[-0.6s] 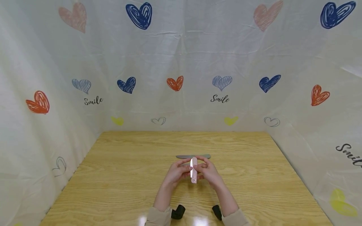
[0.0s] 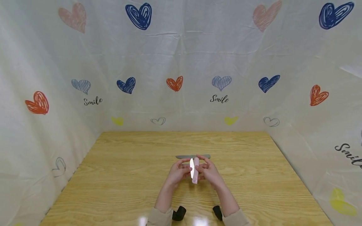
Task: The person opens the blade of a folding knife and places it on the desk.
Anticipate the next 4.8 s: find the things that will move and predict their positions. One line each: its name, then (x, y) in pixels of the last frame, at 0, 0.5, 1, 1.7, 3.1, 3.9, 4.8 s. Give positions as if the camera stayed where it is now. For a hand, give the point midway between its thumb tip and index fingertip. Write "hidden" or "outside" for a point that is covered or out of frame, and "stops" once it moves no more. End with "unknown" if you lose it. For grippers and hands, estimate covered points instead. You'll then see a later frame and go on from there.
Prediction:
left hand: (190, 166) (188, 164) (186, 164) (183, 161) (177, 163) (175, 165) (176, 166)
right hand: (195, 162) (197, 161) (199, 161) (205, 159) (210, 163) stops

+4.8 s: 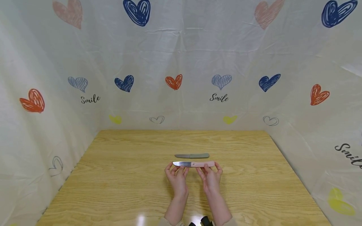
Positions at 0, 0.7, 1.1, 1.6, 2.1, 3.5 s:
pink folding knife: (195, 164) (195, 161) (194, 159) (195, 162) (195, 167) (194, 174)
left hand: (175, 166) (175, 163) (174, 162) (175, 165) (175, 170) (175, 177)
right hand: (209, 164) (211, 162) (211, 162) (213, 164) (212, 170) (209, 178)

